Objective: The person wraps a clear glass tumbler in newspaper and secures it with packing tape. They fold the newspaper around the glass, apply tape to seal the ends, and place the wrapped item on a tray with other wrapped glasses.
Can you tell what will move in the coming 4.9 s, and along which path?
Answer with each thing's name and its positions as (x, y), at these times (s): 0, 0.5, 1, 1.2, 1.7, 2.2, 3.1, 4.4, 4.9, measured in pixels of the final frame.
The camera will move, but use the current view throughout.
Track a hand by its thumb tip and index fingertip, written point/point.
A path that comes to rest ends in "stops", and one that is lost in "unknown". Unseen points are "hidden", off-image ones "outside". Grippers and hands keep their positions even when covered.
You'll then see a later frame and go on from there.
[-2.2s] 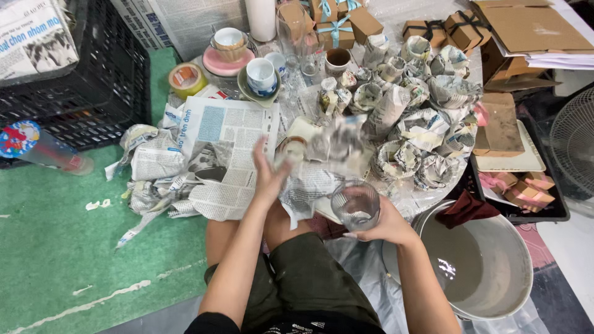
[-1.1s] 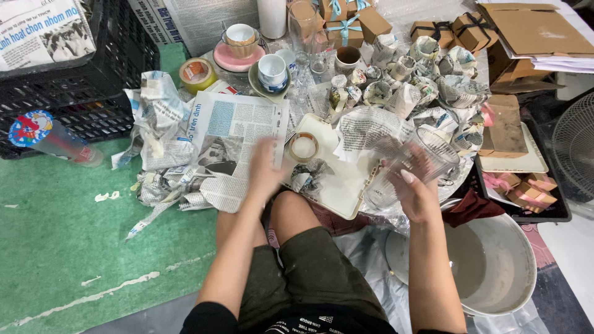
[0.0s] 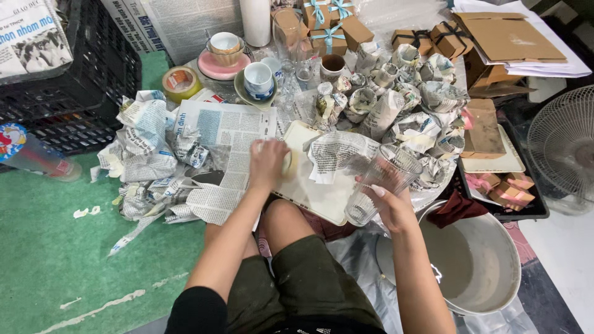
clear ribbed glass tumbler: (381, 184) (369, 182) (356, 190) (345, 201) (383, 186) (370, 172) (345, 174) (384, 195) (383, 173)
thin roll of clear tape: (286, 162) (294, 183) (231, 146) stops
newspaper piece with black headline and green back: (341, 154) (341, 154) (311, 167) (312, 150) (310, 165) (301, 154) (277, 143) (280, 158) (286, 157)
left hand: (283, 162)/(285, 144) (297, 174)/(291, 176) (274, 137)/(293, 158) (288, 147)/(279, 138) (292, 160)/(282, 148) (279, 164)/(270, 156) (280, 155)/(277, 150) (229, 146)/(263, 157) (279, 171)/(270, 156)
right hand: (376, 188)/(378, 160) (365, 188)/(367, 161) (345, 209)/(347, 171) (342, 221)/(336, 184) (377, 187)/(380, 165) (369, 167)/(368, 150) (346, 164)/(340, 157) (383, 218)/(371, 180) (371, 191)/(382, 157)

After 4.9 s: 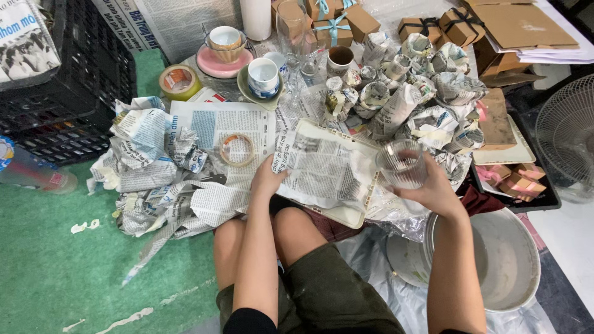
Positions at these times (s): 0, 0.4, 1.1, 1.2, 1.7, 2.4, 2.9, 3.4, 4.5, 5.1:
clear ribbed glass tumbler: (404, 172) (309, 153) (305, 165) (304, 161) (310, 170) (315, 169) (315, 171) (320, 170) (310, 162) (302, 153)
newspaper piece with black headline and green back: (320, 167) (320, 166) (320, 159) (321, 159) (323, 156) (320, 153) (318, 154) (318, 152) (312, 161) (302, 153)
left hand: (288, 171)/(277, 155) (286, 168)/(277, 156) (275, 162)/(274, 160) (274, 159)/(269, 153) (303, 177)/(301, 159) (306, 185)/(304, 165) (306, 187)/(312, 155) (313, 185)/(316, 155) (300, 147)/(297, 135) (284, 157)/(279, 148)
right hand: (392, 191)/(402, 155) (316, 172)/(316, 142) (312, 180)/(308, 147) (312, 181)/(311, 142) (316, 198)/(314, 151) (326, 185)/(320, 157) (320, 186)/(320, 156) (332, 175)/(328, 161) (315, 180)/(316, 146) (311, 172)/(312, 143)

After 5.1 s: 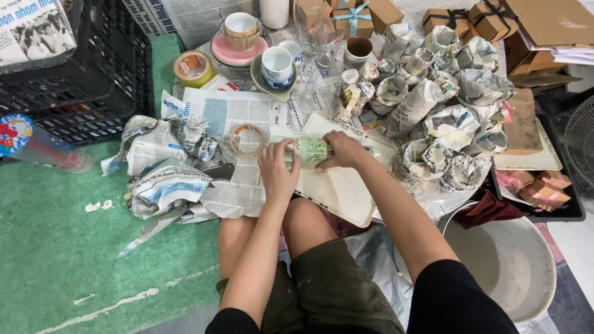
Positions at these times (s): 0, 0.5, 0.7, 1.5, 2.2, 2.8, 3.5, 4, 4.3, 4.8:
clear ribbed glass tumbler: (314, 151) (312, 146) (307, 143) (304, 147) (305, 148) (310, 152) (321, 154) (391, 138) stops
newspaper piece with black headline and green back: (314, 151) (305, 144) (300, 135) (292, 134) (292, 134) (306, 136) (301, 146) (302, 156) (305, 155) (307, 161)
left hand: (295, 155)/(290, 146) (321, 164)/(312, 153) (322, 160)/(312, 146) (301, 145)/(307, 140) (298, 150)/(313, 139) (311, 155)/(312, 151) (301, 154)/(299, 150) (295, 160)/(291, 159) (290, 165)/(293, 164) (288, 184)/(276, 163)
right hand: (321, 171)/(325, 141) (326, 165)/(328, 137) (316, 170)/(323, 145) (326, 169)/(327, 152) (313, 183)/(328, 151) (325, 187)/(332, 158) (327, 175)/(336, 143) (367, 149)/(398, 131) (367, 146)/(402, 133) (321, 207)/(323, 183)

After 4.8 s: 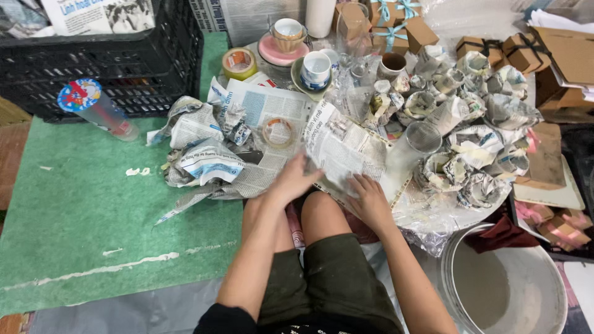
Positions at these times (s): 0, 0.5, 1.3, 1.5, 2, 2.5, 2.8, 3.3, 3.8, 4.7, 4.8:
newspaper piece with black headline and green back: (342, 148) (338, 155) (371, 156) (371, 156) (371, 156) (371, 156) (371, 156) (371, 156) (371, 156) (348, 169) (346, 165)
crumpled newspaper sheet with blue headline: (210, 162) (232, 154) (340, 169) (345, 166) (355, 177) (351, 198) (340, 192) (336, 211) (339, 222) (379, 146) (410, 134)
left hand: (318, 170)/(309, 151) (220, 148)/(210, 139) (323, 165)/(277, 139) (325, 161)/(276, 138) (325, 185)/(299, 164) (336, 202)/(338, 187) (316, 181)/(313, 178) (314, 181)/(308, 174) (311, 183)/(308, 180) (291, 158)/(283, 155) (301, 152)/(283, 152)
right hand: (345, 198)/(349, 176) (343, 187)/(349, 165) (376, 197)/(378, 186) (385, 195)/(382, 190) (397, 193)/(400, 187) (389, 202)/(395, 188) (401, 193)/(399, 190) (395, 206)/(409, 186) (402, 199)/(398, 193) (443, 161)/(441, 163) (479, 161)/(475, 147)

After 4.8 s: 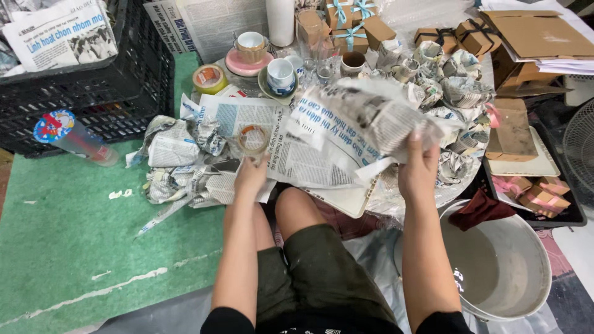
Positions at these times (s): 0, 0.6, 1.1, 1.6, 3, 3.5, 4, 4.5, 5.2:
clear ribbed glass tumbler: (377, 133) (377, 133) (377, 133) (377, 133) (379, 133) (392, 140) (313, 148) (305, 156) (313, 158)
newspaper piece with black headline and green back: (306, 158) (291, 121) (299, 128) (299, 123) (292, 124) (293, 123) (294, 123) (287, 128) (302, 123)
crumpled newspaper sheet with blue headline: (364, 122) (305, 164) (316, 175) (317, 172) (327, 173) (330, 172) (329, 173) (335, 176) (336, 180)
left hand: (268, 154)/(252, 156) (261, 149)/(268, 150) (270, 156)/(273, 162) (268, 154)/(277, 157) (293, 158)/(272, 153) (285, 164)/(280, 161) (288, 167)/(284, 162) (290, 165)/(287, 166) (290, 131)/(284, 120)
right hand: (419, 136)/(415, 124) (334, 163)/(344, 151) (317, 185)/(306, 169) (310, 180)/(304, 159) (361, 142)/(401, 135) (366, 140)/(408, 133) (313, 159)/(329, 130) (306, 167)/(317, 145) (316, 172)/(324, 150)

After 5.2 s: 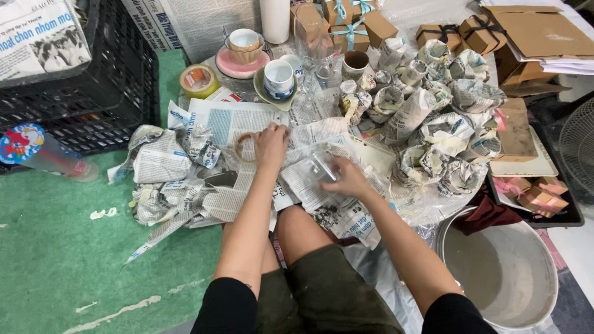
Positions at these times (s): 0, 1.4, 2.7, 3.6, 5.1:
clear ribbed glass tumbler: (318, 171) (392, 132) (394, 137) stops
newspaper piece with black headline and green back: (308, 137) (293, 131) (298, 140) stops
crumpled newspaper sheet with blue headline: (339, 193) (339, 193) (370, 206) (346, 182) (342, 175)
left hand: (292, 142)/(285, 130) (335, 153)/(328, 147) (256, 153)/(268, 150) (245, 172)/(255, 164) (312, 187)/(305, 179)
right hand: (323, 186)/(330, 162) (372, 147)/(401, 131) (393, 190)/(394, 187) (381, 185)/(396, 173) (374, 152)/(421, 142)

